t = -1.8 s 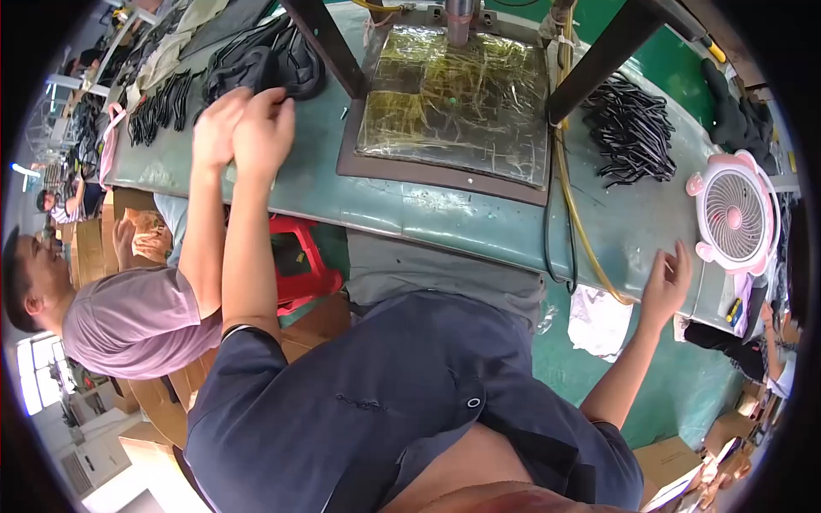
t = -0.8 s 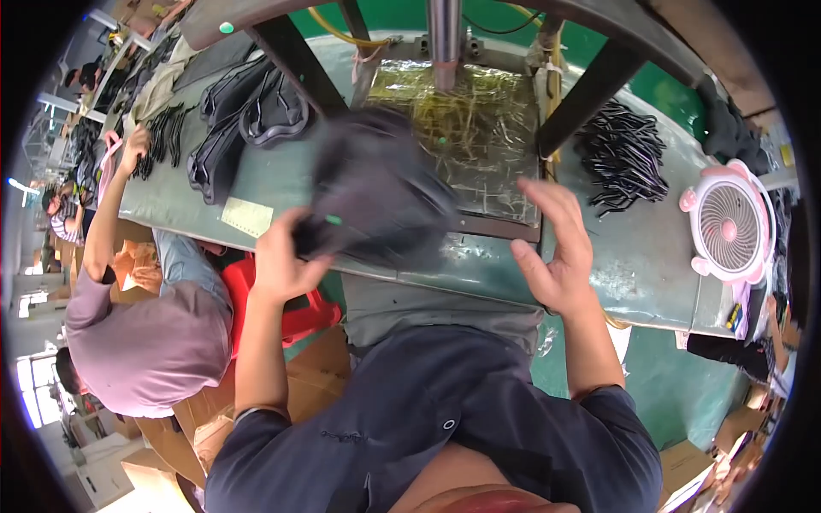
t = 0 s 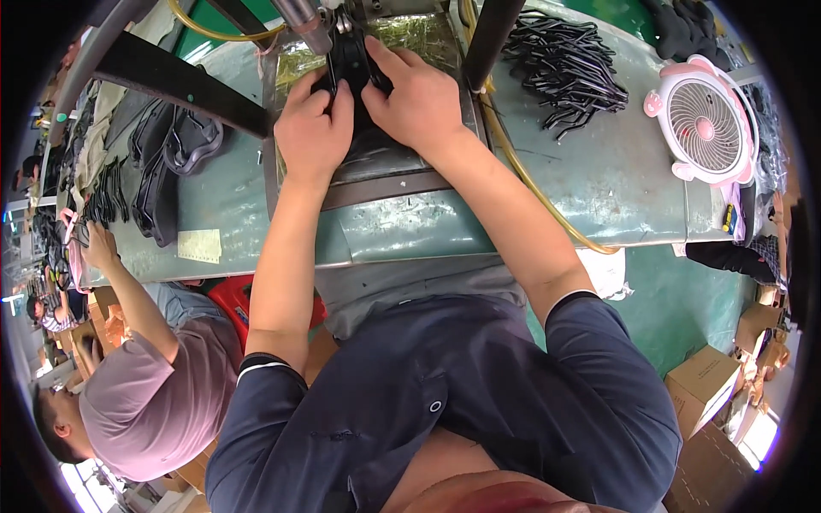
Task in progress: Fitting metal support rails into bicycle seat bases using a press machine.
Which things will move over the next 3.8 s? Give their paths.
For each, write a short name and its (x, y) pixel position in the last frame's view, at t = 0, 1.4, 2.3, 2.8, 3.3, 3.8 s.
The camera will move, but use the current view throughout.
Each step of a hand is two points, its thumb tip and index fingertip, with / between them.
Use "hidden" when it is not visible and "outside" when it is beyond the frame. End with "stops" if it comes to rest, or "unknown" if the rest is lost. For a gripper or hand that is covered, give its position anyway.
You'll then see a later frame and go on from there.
black bicycle saddle: (192, 139) (207, 136) (386, 233) (362, 136) (354, 99) (423, 211)
left hand: (346, 89)/(332, 106) (186, 135)/(180, 139) (356, 223)/(343, 220) (351, 151)/(335, 160) (346, 109)/(325, 101) (382, 176)/(375, 140)
right hand: (368, 86)/(371, 44) (576, 29)/(591, 23) (367, 262)/(337, 195) (376, 156)/(386, 109) (351, 102)/(387, 55) (468, 155)/(469, 96)

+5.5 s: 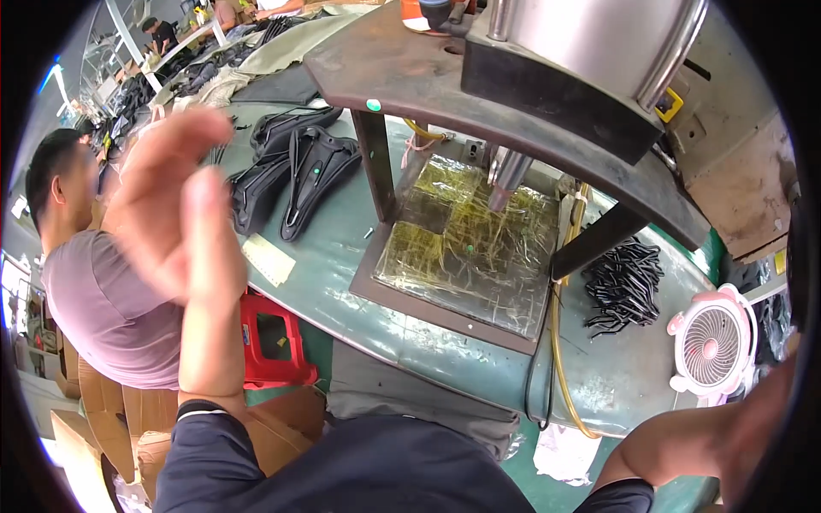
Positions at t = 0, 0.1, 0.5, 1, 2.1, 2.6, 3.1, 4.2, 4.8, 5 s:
black bicycle saddle: (314, 173) (314, 173) (318, 187) (470, 310) (480, 247) (538, 396) hidden hidden hidden hidden
black bicycle saddle: (257, 192) (257, 192) (257, 192) (257, 192) (257, 192) (257, 192) (257, 192) (334, 285) (485, 257) (482, 254)
left hand: (224, 184)/(181, 112) (287, 180)/(264, 157) (317, 235)/(290, 219) (429, 265)/(467, 245) (471, 246)/(454, 222) (478, 343)/(487, 319) (357, 261)/(348, 248) (302, 287)/(292, 291) (470, 258)/(455, 256) (470, 245)/(454, 245)

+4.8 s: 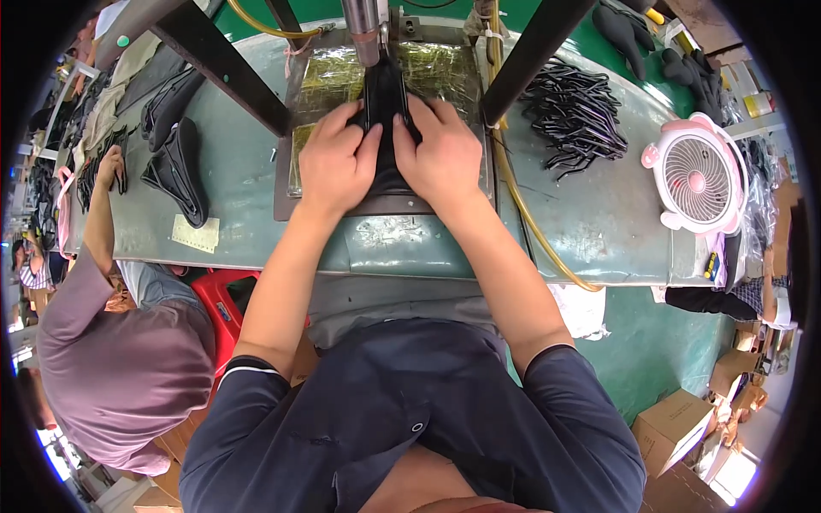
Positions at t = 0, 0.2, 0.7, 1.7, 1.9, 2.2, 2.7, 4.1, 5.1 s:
black bicycle saddle: (386, 122) (382, 120) (386, 139) hidden hidden hidden hidden hidden hidden
black bicycle saddle: (180, 169) (180, 169) (180, 169) (183, 192) (289, 229) (355, 257) (364, 265) (386, 105) (621, 183)
left hand: (376, 131)/(360, 135) (372, 118)/(355, 124) (358, 137)/(343, 108) (226, 233)/(216, 235) (259, 278)/(244, 246) (316, 242)/(338, 204) (337, 264)/(345, 213) (369, 103)/(354, 118) (234, 149)/(211, 124)
right hand: (399, 121)/(407, 101) (388, 109)/(410, 82) (450, 134)/(443, 96) (574, 141)/(577, 119) (428, 216)/(419, 163) (417, 263)/(396, 215) (400, 256)/(416, 248) (392, 104)/(406, 115) (550, 185)/(568, 170)

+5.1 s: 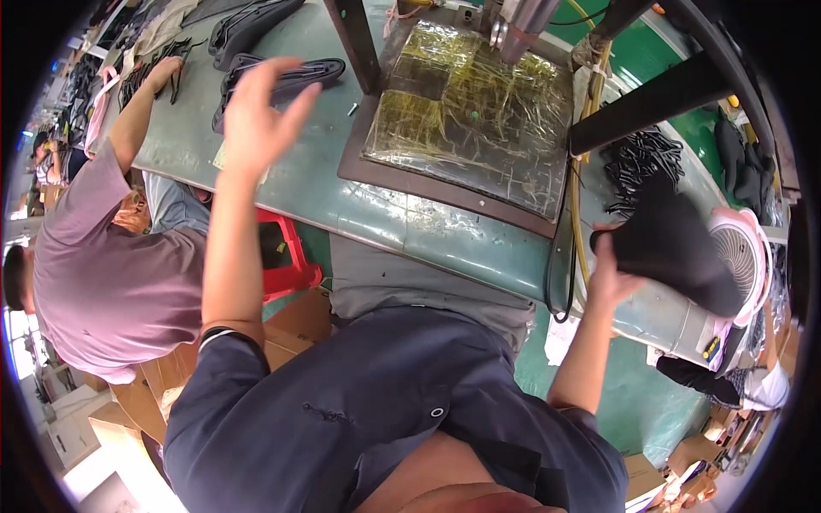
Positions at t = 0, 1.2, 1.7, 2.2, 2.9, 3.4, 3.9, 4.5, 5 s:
black bicycle saddle: (280, 82) (409, 222) (470, 153) (470, 108) (532, 241) hidden hidden hidden hidden
black bicycle saddle: hidden hidden hidden hidden hidden (220, 92) (280, 102) (456, 159) (476, 148)
black bicycle saddle: (250, 28) (250, 28) (250, 28) (250, 28) (250, 28) (262, 13) (252, 28) stops
left hand: (316, 91)/(298, 58) (412, 202)/(392, 196) (458, 161)/(435, 163) (471, 98)/(453, 99) (491, 171)/(499, 152) (255, 22)/(240, 17) (283, 114)/(265, 81) (481, 109)/(465, 84) (464, 111)/(445, 84)
right hand: (607, 228)/(626, 220) (399, 249)/(434, 185) (468, 190)/(520, 146) (487, 108)/(514, 85) (569, 193)/(589, 156) (707, 158)/(701, 148) (548, 206)/(557, 179) (464, 182)/(505, 135) (490, 158)/(507, 133)

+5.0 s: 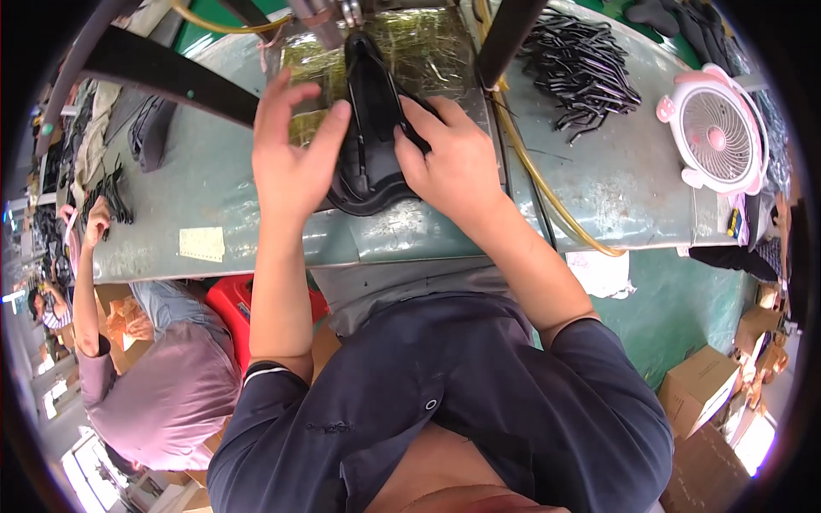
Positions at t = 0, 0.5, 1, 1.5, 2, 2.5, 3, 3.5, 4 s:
black bicycle saddle: (372, 135) (366, 91) (375, 139) (616, 54) hidden hidden hidden hidden hidden
black bicycle saddle: (151, 131) (151, 131) (151, 131) (151, 131) (185, 141) (231, 202) (291, 223) (365, 100) (365, 106)
left hand: (343, 105)/(316, 89) (354, 87)/(336, 95) (347, 132)/(335, 108) (146, 139)/(135, 149) (209, 152)/(176, 167) (210, 209)/(194, 200) (285, 252)/(276, 267) (354, 106)/(342, 122) (348, 96)/(308, 78)
right hand: (396, 135)/(401, 102) (371, 87)/(396, 48) (468, 121)/(448, 57) (600, 70)/(601, 62) (547, 79)/(565, 48) (424, 177)/(416, 150) (329, 252)/(319, 193) (382, 105)/(388, 57) (366, 86)/(409, 35)

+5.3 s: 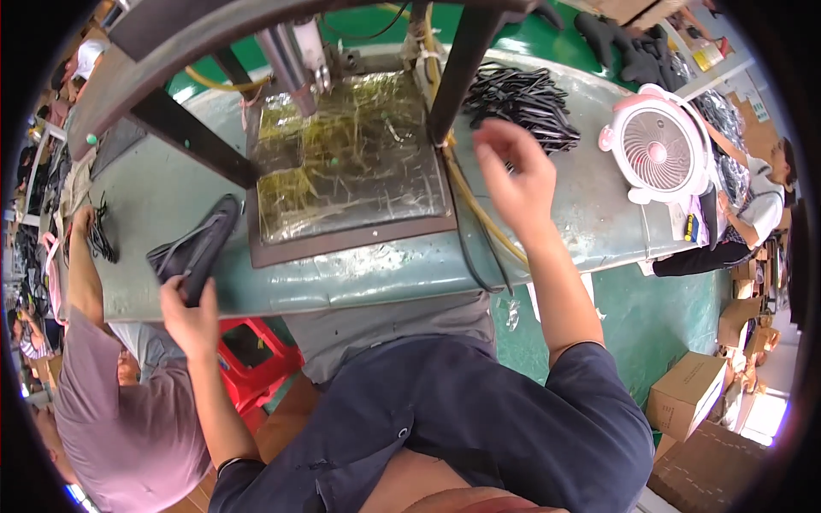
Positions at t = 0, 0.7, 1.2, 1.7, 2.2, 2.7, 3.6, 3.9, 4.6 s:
black bicycle saddle: (195, 250) (358, 268) (346, 198) (339, 144) (341, 165) (547, 120) hidden hidden hidden
black bicycle saddle: hidden hidden hidden hidden hidden (172, 200) (201, 259) (315, 214) (336, 163)
left hand: (206, 279)/(182, 273) (335, 263)/(315, 255) (316, 207)/(303, 213) (321, 143)/(310, 151) (320, 162)/(297, 143) (283, 198)/(285, 188) (198, 273)/(196, 281) (320, 215)/(318, 199) (320, 155)/(311, 168)
right hand: (472, 149)/(480, 121) (326, 288)/(331, 226) (348, 224)/(374, 156) (341, 145)/(352, 113) (352, 153)/(377, 113) (490, 163)/(506, 148) (381, 229)/(374, 205) (330, 222)/(350, 189) (344, 155)/(352, 128)

